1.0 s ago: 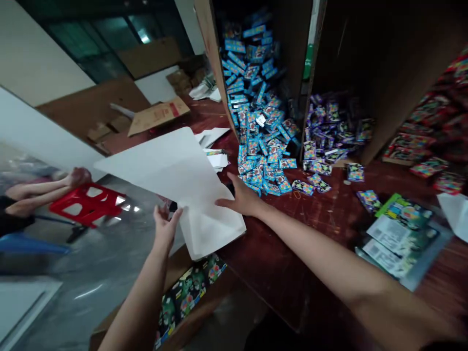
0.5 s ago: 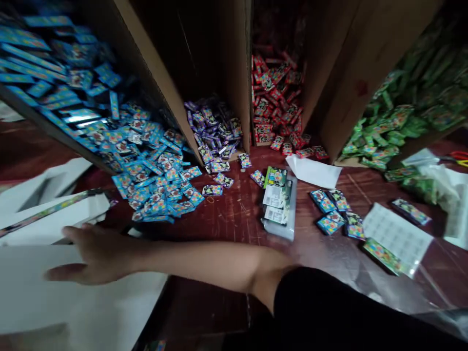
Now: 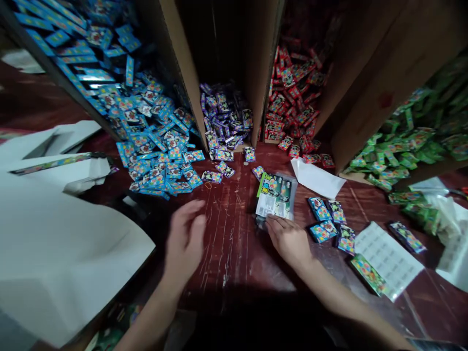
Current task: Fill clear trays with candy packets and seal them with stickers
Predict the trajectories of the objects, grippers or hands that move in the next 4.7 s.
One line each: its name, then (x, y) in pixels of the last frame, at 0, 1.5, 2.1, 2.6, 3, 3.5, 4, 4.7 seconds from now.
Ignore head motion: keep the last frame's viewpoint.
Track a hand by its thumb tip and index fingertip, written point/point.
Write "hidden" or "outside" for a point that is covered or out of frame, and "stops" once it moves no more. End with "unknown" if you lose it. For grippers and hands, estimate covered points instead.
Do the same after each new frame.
clear pouch with green printed card: (272, 207) (306, 250) (330, 238) (311, 217) (289, 227) (285, 226) (263, 230) (265, 240)
clear pouch with green printed card: hidden (289, 195) (277, 182) (263, 167) stops
stack of clear printed pouches: (278, 190) (278, 190) (277, 190) (264, 174) stops
clear pouch with dark printed card: hidden hidden hidden (276, 206) (280, 196) stops
left hand: (207, 213)/(204, 200) (319, 240)/(316, 241) (317, 221)/(329, 205) (301, 190)/(299, 181) (290, 228)/(287, 224) (286, 234)/(273, 216) unknown
right hand: (270, 225)/(267, 219) (319, 229)/(322, 234) (348, 234)/(348, 239) (335, 214)/(340, 228) (306, 204)/(301, 201) (292, 215)/(291, 221) (352, 253)/(361, 223) (314, 235)/(339, 214)

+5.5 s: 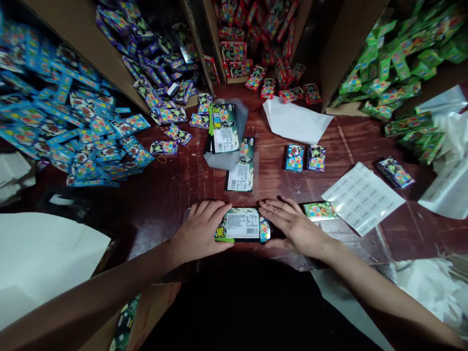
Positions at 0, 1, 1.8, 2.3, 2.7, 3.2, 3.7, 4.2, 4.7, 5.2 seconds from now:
clear pouch with green printed card: (233, 224) (243, 213) (255, 198) (248, 198) (260, 213) (260, 213) (260, 213) (260, 213) (260, 213) (258, 222)
green candy packet: (320, 210) (320, 210) (320, 210) (320, 210) (322, 211) (325, 212) (328, 214) (333, 229) (311, 219) (312, 232)
red candy packet: hidden hidden hidden (284, 53) (300, 179) (314, 181) (315, 184) (315, 220) (306, 237) (303, 227)
red candy packet: hidden hidden hidden hidden (284, 183) (278, 181) (275, 177) stops
left hand: (229, 239)/(231, 205) (230, 235)/(238, 197) (238, 199)/(247, 190) (232, 208)/(236, 184) (298, 196)/(291, 146) (285, 185)/(291, 160) (311, 193)/(331, 161) (310, 247)/(321, 212) (308, 260)/(310, 212) (252, 239)/(259, 205)
right hand: (270, 246)/(261, 208) (277, 229)/(271, 198) (277, 189)/(272, 153) (285, 70)/(291, 58) (296, 194)/(302, 171) (300, 199)/(320, 165) (333, 226)/(335, 197) (338, 252)/(355, 207) (318, 230)/(332, 226) (300, 246)/(298, 210)

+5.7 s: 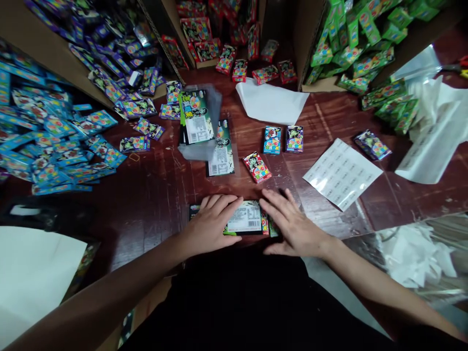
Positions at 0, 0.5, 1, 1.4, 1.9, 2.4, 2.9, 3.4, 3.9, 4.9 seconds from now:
clear pouch with green printed card: (235, 217) (238, 215) (243, 205) (245, 195) (244, 207) (240, 210) (240, 208) (239, 213) (245, 208) (289, 207)
green candy packet: (273, 224) (273, 215) (273, 197) (272, 183) hidden hidden hidden hidden hidden hidden
left hand: (239, 236)/(244, 200) (239, 233)/(247, 197) (251, 222)/(247, 186) (252, 209)/(245, 172) (242, 189)/(234, 167) (232, 187)/(232, 178) (227, 175)/(228, 164) (229, 176)/(231, 178) (236, 180)/(235, 182) (336, 142)/(339, 139)
right hand: (271, 253)/(264, 201) (281, 231)/(268, 199) (283, 217)/(273, 182) (283, 203)/(265, 167) (259, 183)/(252, 168) (252, 184)/(243, 174) (256, 182)/(253, 176) (244, 173)/(247, 177) (266, 178)/(259, 177) (341, 152)/(347, 148)

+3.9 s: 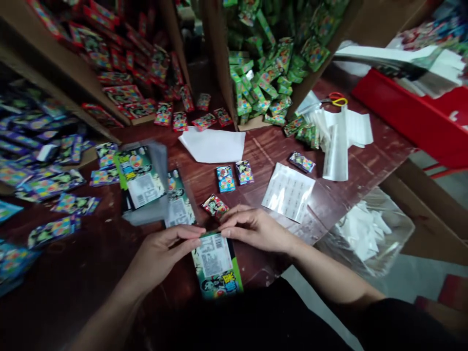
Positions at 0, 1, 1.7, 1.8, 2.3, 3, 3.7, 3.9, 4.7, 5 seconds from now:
clear pouch with green printed card: (216, 265) (259, 244) (259, 244) (259, 244) (259, 244) (238, 260) (196, 260) (193, 232) (227, 283) (225, 285)
glossy sticker sheet: (288, 192) (286, 201) (284, 195) (283, 194) (286, 193) (271, 212) stops
left hand: (199, 241)/(199, 241) (276, 174)/(278, 170) (276, 170)/(272, 181) (275, 170)/(271, 182) (276, 176)/(276, 167) (236, 236)/(234, 226) (156, 255)/(145, 234) (150, 285)/(117, 261) (202, 265)/(205, 254) (203, 261)/(200, 245)
right hand: (224, 236)/(219, 234) (282, 182)/(285, 176) (291, 170)/(288, 171) (291, 163)/(289, 160) (301, 175)/(306, 158) (241, 233)/(235, 200) (226, 237)/(231, 191) (221, 231)/(239, 188) (231, 256)/(240, 216) (237, 249)/(244, 208)

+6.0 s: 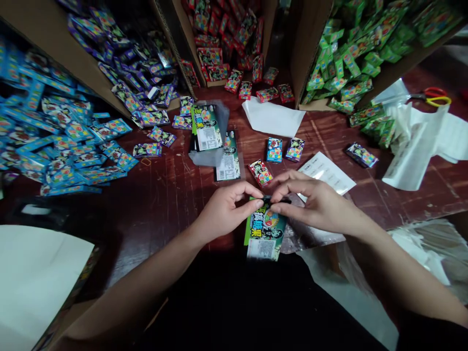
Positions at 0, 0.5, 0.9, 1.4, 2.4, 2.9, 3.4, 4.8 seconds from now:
clear pouch with green printed card: (265, 228) (229, 220) (149, 230) stops
clear pouch with green printed card: (206, 127) (206, 127) (199, 131) (206, 186) (226, 198) (232, 205) stops
purple candy packet: (295, 149) (295, 149) (295, 149) (295, 149) (295, 149) (295, 149) (295, 149) (284, 152)
left hand: (263, 203)/(263, 199) (214, 188)/(218, 184) (162, 161)/(165, 160) (213, 171)/(215, 169) (216, 185)/(217, 185) (138, 165)/(131, 140) (140, 152)/(139, 142) (273, 168)/(275, 125)
right hand: (276, 208)/(275, 204) (238, 192)/(228, 181) (208, 163)/(200, 141) (204, 203)/(195, 163) (228, 187)/(233, 184) (236, 177)/(240, 171) (264, 192)/(250, 151) (277, 167)/(279, 128)

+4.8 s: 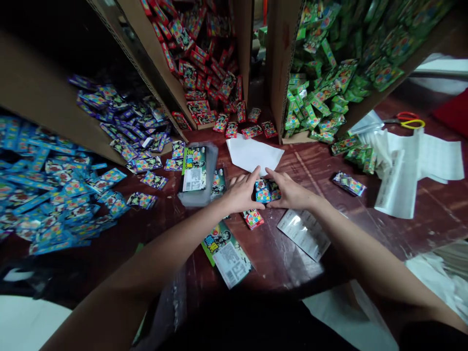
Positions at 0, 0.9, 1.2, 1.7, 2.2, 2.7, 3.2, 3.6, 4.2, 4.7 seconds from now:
clear pouch with green printed card: (225, 253) (225, 256) (223, 257) (232, 260) (232, 260) (226, 258) stops
red candy packet: (253, 218) (253, 218) (253, 218) (253, 218) (253, 218) (247, 214) (252, 213) (248, 211) (241, 207) (247, 217)
blue candy packet: (262, 190) (262, 188) (259, 246) (262, 261) hidden hidden hidden hidden hidden hidden
purple candy packet: (274, 189) (274, 189) (273, 250) hidden hidden hidden hidden hidden hidden hidden
purple candy packet: (349, 183) (349, 183) (349, 183) (349, 183) (349, 183) (342, 178) (273, 220) (271, 184) stops
green candy packet: hidden hidden hidden hidden hidden hidden hidden (363, 154) (271, 209) (264, 217)
left hand: (264, 207)/(261, 166) (222, 275)/(224, 239) (220, 274)/(217, 239) (224, 279)/(227, 241) (219, 284)/(226, 241) (249, 215)/(256, 199) (252, 222)/(258, 198) (271, 236)/(278, 198) (251, 213)/(250, 175) (248, 232)/(246, 197)
right hand: (268, 206)/(265, 169) (263, 205)/(266, 171) (266, 259)/(258, 225) (274, 276)/(261, 247) (258, 285)/(246, 243) (333, 178)/(334, 162) (266, 216)/(273, 209) (353, 168)/(372, 141) (272, 225)/(273, 188) (261, 238)/(262, 189)

